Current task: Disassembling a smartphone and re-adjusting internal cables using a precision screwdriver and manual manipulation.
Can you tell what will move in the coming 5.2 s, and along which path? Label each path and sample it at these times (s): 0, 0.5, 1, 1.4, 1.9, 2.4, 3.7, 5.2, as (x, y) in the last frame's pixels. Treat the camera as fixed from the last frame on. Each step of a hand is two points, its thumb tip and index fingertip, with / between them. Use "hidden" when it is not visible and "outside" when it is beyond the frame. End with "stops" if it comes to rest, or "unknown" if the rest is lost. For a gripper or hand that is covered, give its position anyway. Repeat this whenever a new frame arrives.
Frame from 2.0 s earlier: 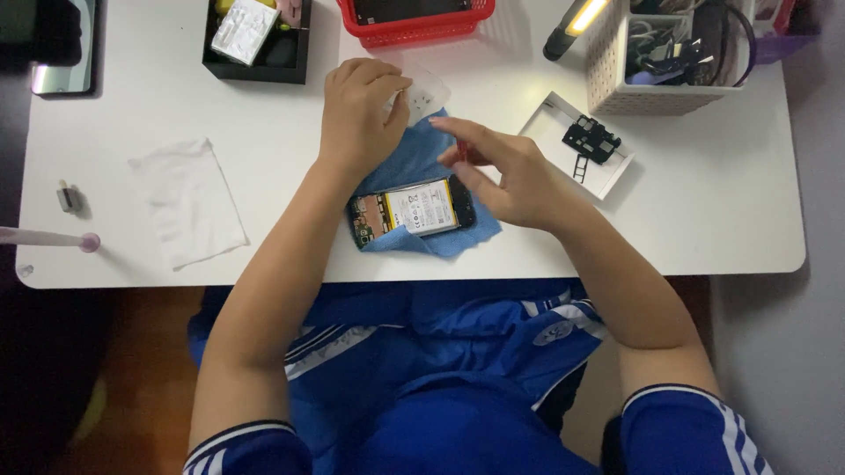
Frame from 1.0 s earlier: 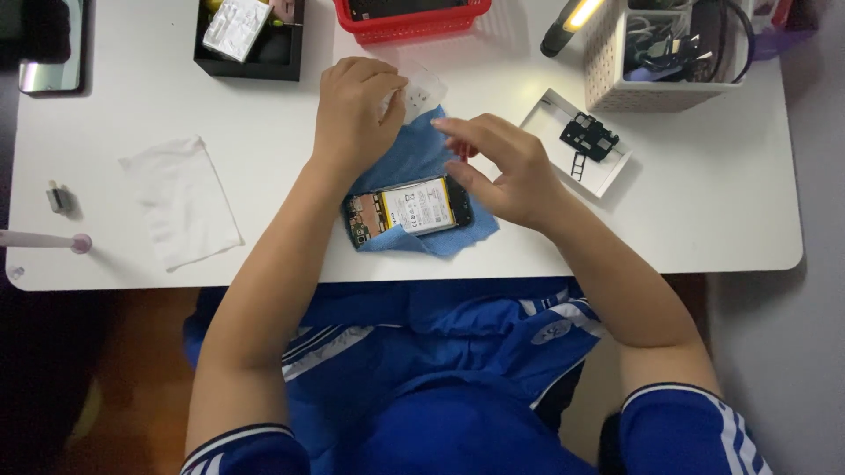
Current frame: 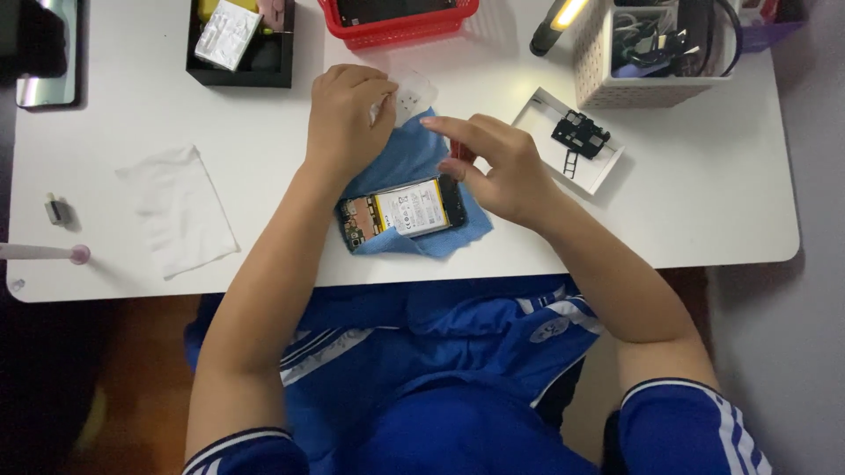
red precision screwdriver: (458, 150) (465, 140) (467, 166) (463, 176) (458, 177) (461, 169) (476, 139) (470, 172)
right hand: (439, 164)/(430, 124) (450, 164)/(443, 111) (454, 184)/(460, 176) (457, 189)/(470, 188) (458, 187)/(470, 185) (454, 182)/(470, 186) (471, 126)/(472, 131) (461, 192)/(463, 182)

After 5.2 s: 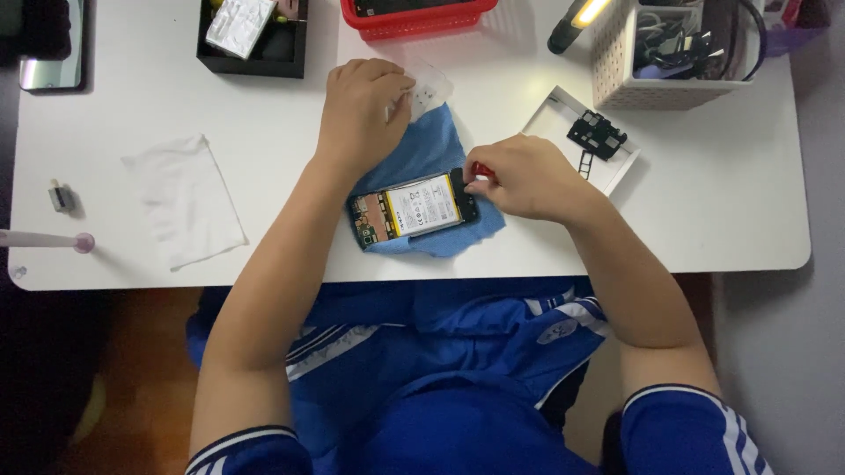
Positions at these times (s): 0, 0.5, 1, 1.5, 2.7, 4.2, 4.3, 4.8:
red precision screwdriver: (482, 170) (476, 172) (481, 162) (484, 173) (480, 186) (476, 164) (479, 160) (516, 145)
right hand: (472, 190)/(474, 180) (470, 185)/(478, 184) (477, 175)/(480, 179) (474, 182)/(478, 180) (479, 190)/(480, 188) (478, 174)/(478, 175) (479, 169)/(478, 173) (508, 109)/(509, 161)

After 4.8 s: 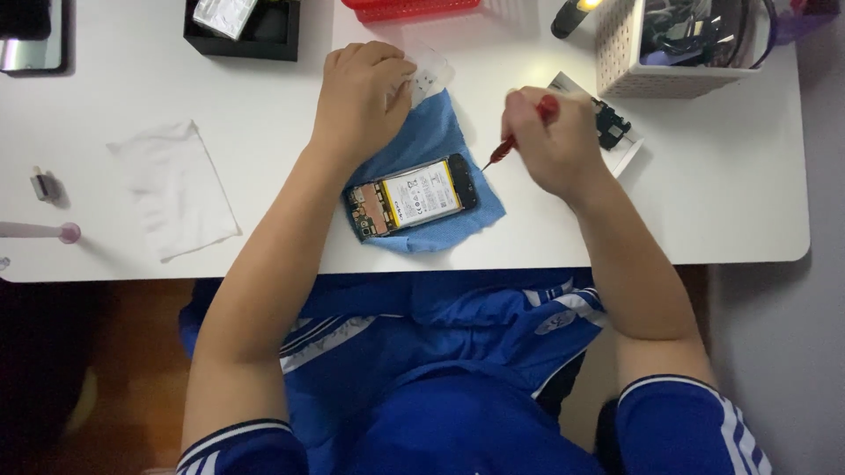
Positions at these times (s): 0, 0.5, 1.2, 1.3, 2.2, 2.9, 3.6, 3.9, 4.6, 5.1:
red precision screwdriver: (520, 132) (501, 139) (495, 143) (493, 141) (484, 135) (488, 133) (477, 153) (476, 155) (471, 152) (479, 140)
right hand: (512, 95)/(512, 149) (488, 112)/(496, 153) (478, 127)/(483, 147) (469, 134)/(484, 142) (474, 146)/(463, 95) (472, 145)/(471, 96) (468, 171)/(477, 161) (467, 171)/(476, 162) (466, 167)/(476, 164) (471, 153)/(489, 164)

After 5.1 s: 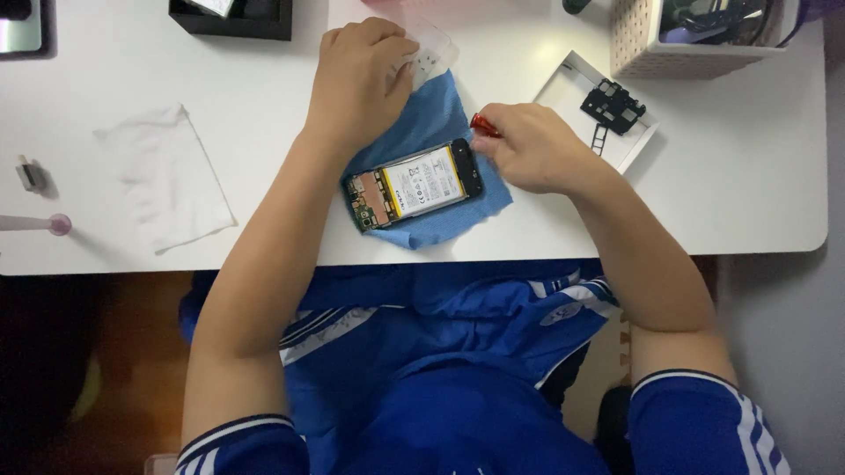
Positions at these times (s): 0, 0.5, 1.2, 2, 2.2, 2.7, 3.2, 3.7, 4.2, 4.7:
red precision screwdriver: (483, 125) (476, 129) (474, 63) (525, 145) (522, 165) (518, 159) (517, 157) (500, 147) stops
right hand: (474, 140)/(493, 151) (461, 152)/(467, 144) (456, 72)/(470, 82) (538, 120)/(510, 125) (535, 149)/(511, 150) (527, 148)/(508, 149) (525, 144)/(506, 148) (494, 138)/(504, 94) (477, 146)/(490, 105) (476, 147)/(491, 107)

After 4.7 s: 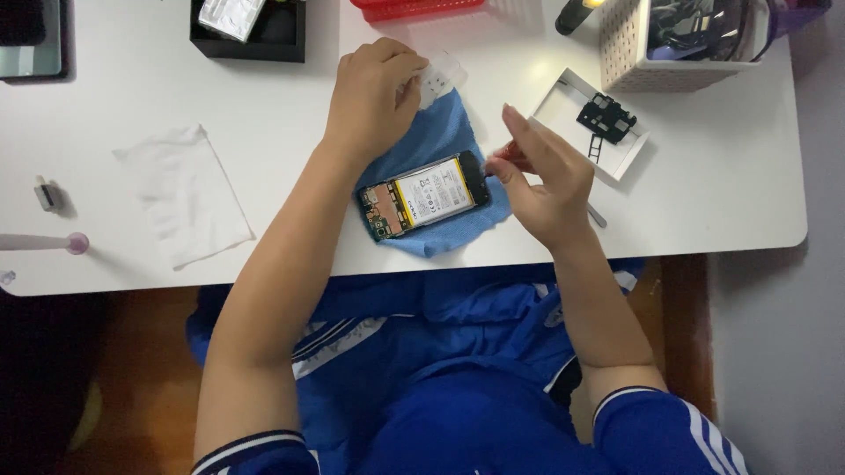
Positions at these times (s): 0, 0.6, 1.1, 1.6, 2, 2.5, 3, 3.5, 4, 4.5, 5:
red precision screwdriver: (511, 154) (506, 147) (506, 149) (506, 151) (518, 148) (514, 153) (493, 167) (489, 161) (494, 156) (536, 147) (529, 157)
right hand: (491, 154)/(510, 116) (500, 158)/(515, 105) (493, 163)/(514, 115) (506, 155)/(518, 114) (509, 150)/(537, 111) (492, 168)/(504, 173) (483, 179)/(495, 183) (486, 176)/(492, 170) (485, 171)/(496, 181) (551, 135)/(514, 134) (531, 145)/(511, 150)

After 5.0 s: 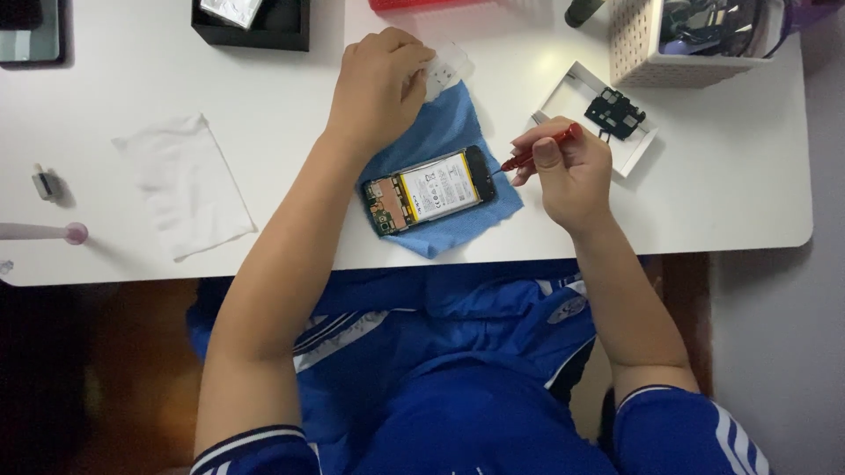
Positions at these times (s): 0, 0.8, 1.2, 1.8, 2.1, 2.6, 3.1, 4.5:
red precision screwdriver: (537, 150) (517, 151) (515, 148) (511, 146) (513, 147) (513, 146) (573, 135) (529, 285)
left hand: (415, 72)/(432, 56) (415, 74)/(432, 58) (417, 75)/(433, 57) (416, 74)/(432, 58) (416, 74)/(431, 57) (416, 75)/(431, 57) (415, 75)/(431, 57) (419, 72)/(414, 77)
right hand: (539, 138)/(518, 144) (510, 147)/(520, 119) (502, 138)/(519, 107) (509, 146)/(511, 102) (511, 146)/(522, 97) (505, 156)/(515, 103) (549, 132)/(547, 103) (504, 302)/(517, 253)

